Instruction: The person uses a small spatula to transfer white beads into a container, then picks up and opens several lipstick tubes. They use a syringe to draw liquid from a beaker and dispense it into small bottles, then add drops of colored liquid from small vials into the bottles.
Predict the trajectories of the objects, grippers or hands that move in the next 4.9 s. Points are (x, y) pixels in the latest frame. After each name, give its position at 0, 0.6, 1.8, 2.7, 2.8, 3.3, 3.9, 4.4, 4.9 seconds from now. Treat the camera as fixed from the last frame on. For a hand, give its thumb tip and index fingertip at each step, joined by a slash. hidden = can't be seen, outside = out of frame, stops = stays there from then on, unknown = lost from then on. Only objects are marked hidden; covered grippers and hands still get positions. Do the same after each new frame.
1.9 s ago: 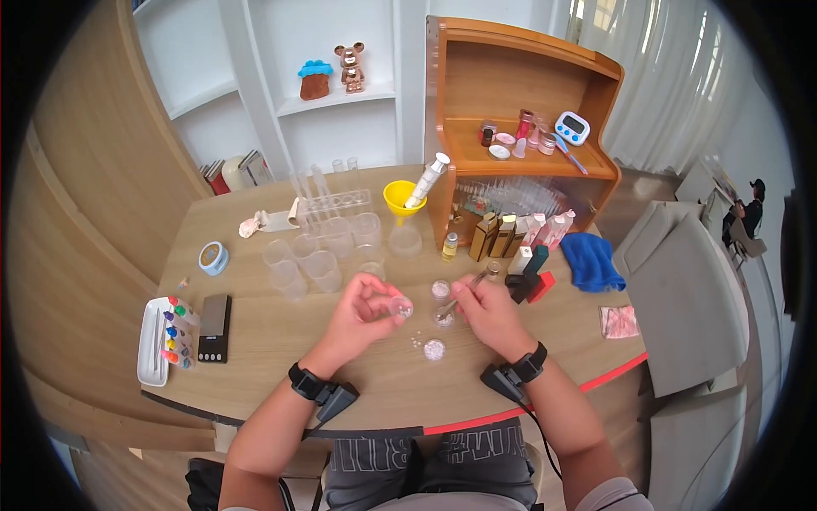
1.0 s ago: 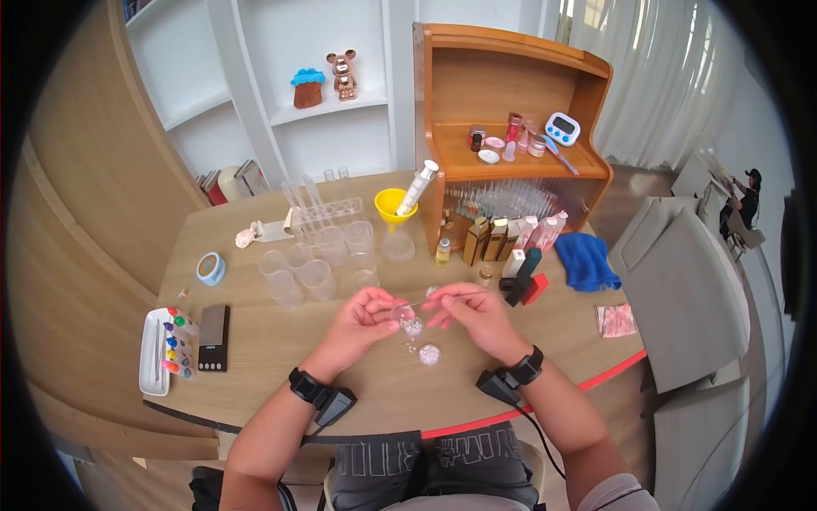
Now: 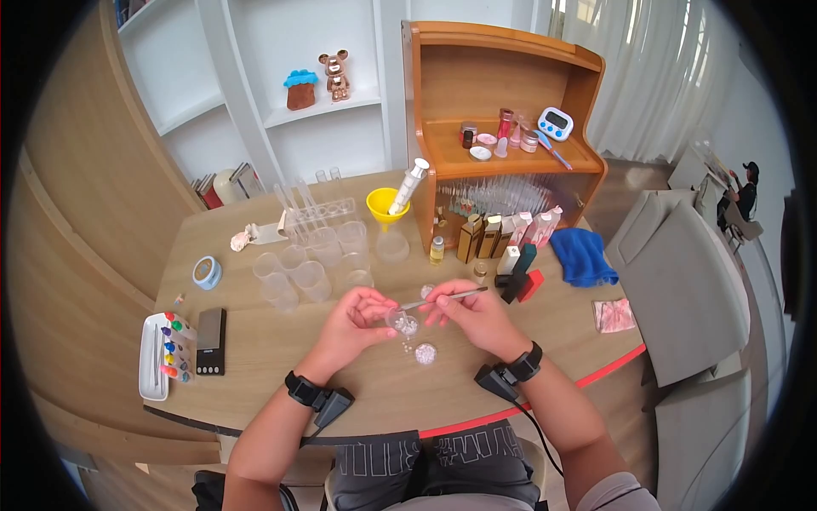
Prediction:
small metal spatula: (442, 299) (437, 302) (445, 296) (442, 302) (444, 300) (441, 301) (440, 316) (450, 308) (448, 310)
small clear plastic jar: (396, 318) (403, 324) (396, 316) (398, 317) (396, 316) (378, 315) stops
left hand: (393, 336)/(384, 299) (402, 339)/(396, 311) (397, 332)/(391, 300) (397, 331)/(394, 306) (395, 329)/(392, 305) (383, 329)/(376, 306) (405, 356)/(401, 341) (414, 371)/(416, 343) (415, 368)/(421, 340)
right hand: (437, 300)/(426, 299) (433, 297)/(425, 311) (435, 299)/(427, 301) (429, 307)/(424, 308) (431, 305)/(426, 307) (432, 301)/(428, 304) (426, 312)/(431, 328) (439, 291)/(442, 311) (435, 297)/(442, 316)

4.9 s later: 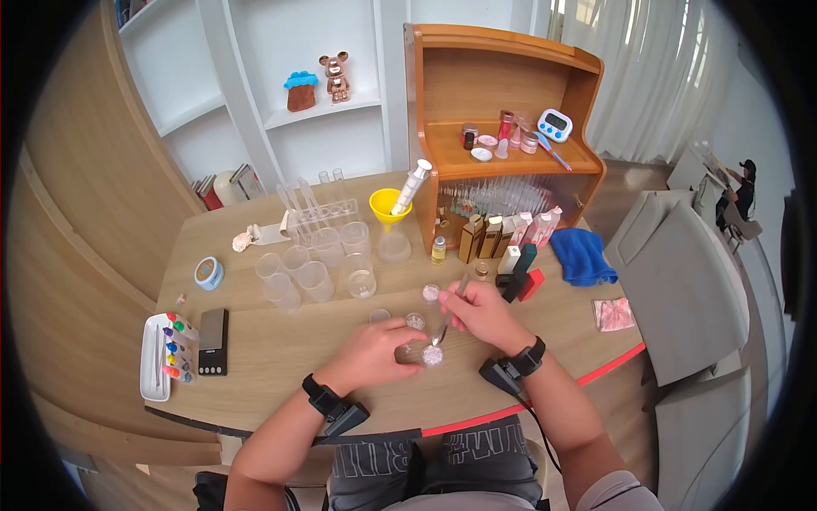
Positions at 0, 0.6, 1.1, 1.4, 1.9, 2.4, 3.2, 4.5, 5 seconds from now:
small clear plastic jar: (431, 355) (421, 354) (387, 307) (386, 306) (397, 314) (402, 322) (401, 317) stops
left hand: (417, 367)/(423, 339) (416, 367)/(416, 344) (387, 324)/(384, 301) (388, 319)/(386, 295) (396, 326)/(396, 303) stops
right hand: (437, 296)/(445, 315) (429, 313)/(431, 325) (436, 301)/(435, 308) (429, 315)/(428, 320) (443, 295)/(434, 294) (435, 306)/(424, 305) (436, 312)/(426, 306) (445, 291)/(436, 302) (436, 309)/(430, 316)

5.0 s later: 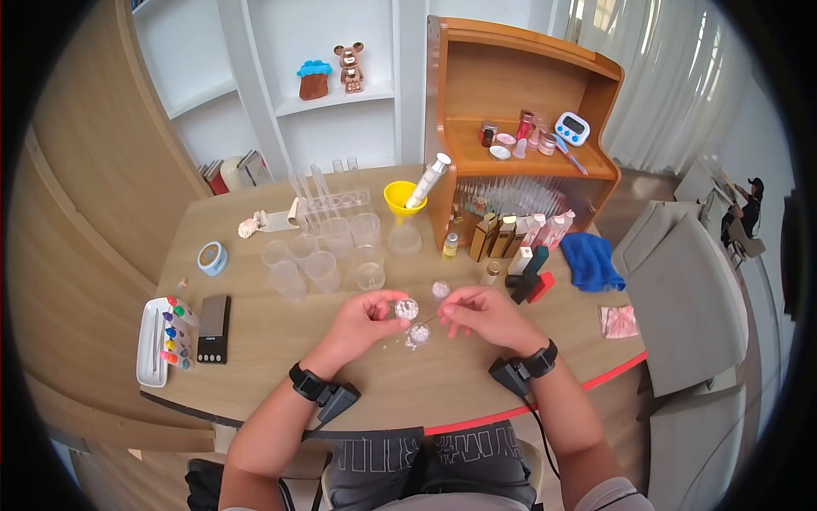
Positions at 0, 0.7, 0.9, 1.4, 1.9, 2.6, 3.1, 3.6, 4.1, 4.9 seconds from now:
left hand: (406, 324)/(408, 299) (411, 326)/(411, 302) (413, 330)/(414, 306) (413, 330)/(415, 306) (407, 322)/(409, 297) (405, 321)/(406, 295) (412, 327)/(415, 306) (412, 330)/(419, 313) (410, 326)/(413, 302) (404, 316)/(405, 292)
right hand: (447, 306)/(440, 313) (449, 293)/(434, 295) (452, 289)/(435, 295) (453, 287)/(438, 298) (465, 280)/(449, 292) (457, 298)/(446, 305) (453, 291)/(439, 294) (454, 290)/(441, 302) (463, 281)/(447, 291) (450, 308)/(443, 311)

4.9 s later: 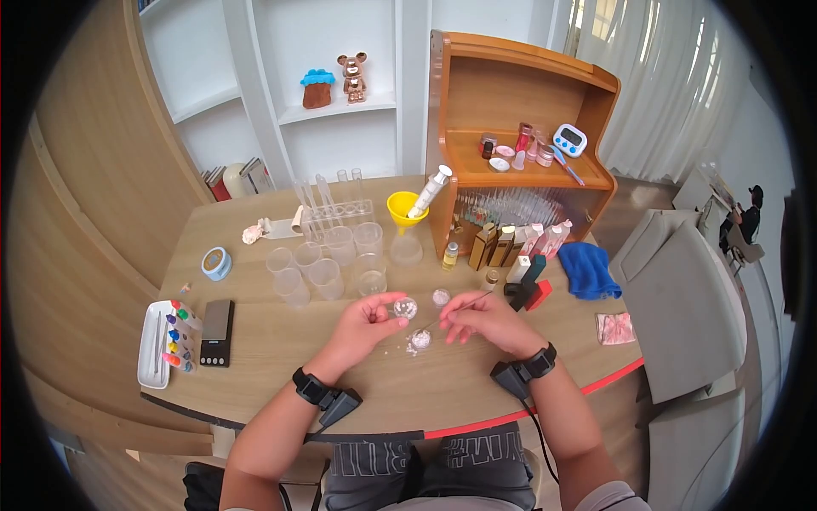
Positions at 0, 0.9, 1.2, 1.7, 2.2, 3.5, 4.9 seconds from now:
small clear plastic jar: (405, 308) (410, 318) (409, 317) (409, 324) (412, 327) (402, 318) (414, 321)
left hand: (406, 322)/(407, 299) (412, 333)/(411, 309) (410, 332)/(412, 309) (410, 338)/(407, 315) (412, 342)/(412, 320) (409, 330)/(398, 311) (410, 333)/(415, 310)

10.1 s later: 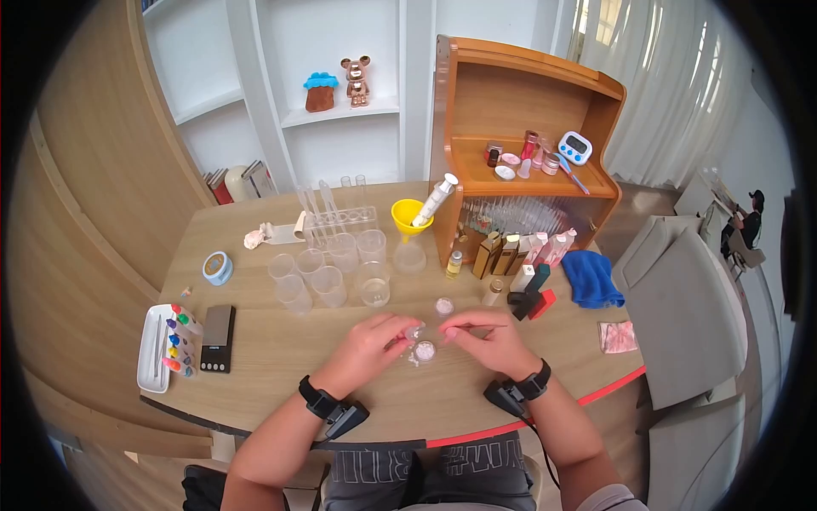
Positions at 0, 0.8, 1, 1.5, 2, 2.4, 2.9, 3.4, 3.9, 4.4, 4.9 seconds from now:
small metal spatula: (462, 327) (457, 340) (459, 338) (463, 335) (463, 335) (463, 315) (456, 313) (452, 320) (479, 301) stops
small clear plastic jar: (414, 332) (412, 329) (415, 332) (417, 332) (416, 334) (397, 313) (362, 331) stops
small clear jar with white beads: (425, 350) (425, 350) (425, 350) (425, 350) (425, 350) (425, 350) (425, 350) (425, 350) (424, 352) (385, 333) (376, 354)
left hand: (409, 344)/(417, 324) (412, 342)/(415, 323) (411, 342)/(421, 326) (410, 342)/(421, 326) (410, 342)/(419, 327) (401, 331)/(393, 306) (366, 344)/(356, 323) (394, 332)/(375, 325) (422, 362)/(415, 342) (385, 349)/(368, 336) (377, 365)/(363, 349)
right hand: (446, 335)/(440, 327) (447, 338)/(442, 331) (445, 341)/(441, 334) (445, 341)/(440, 334) (446, 341)/(441, 337) (454, 315)/(445, 314) (450, 316)/(441, 316) (447, 321)/(440, 321) (481, 291)/(471, 300) (494, 286)/(483, 296) (482, 294)/(472, 302)

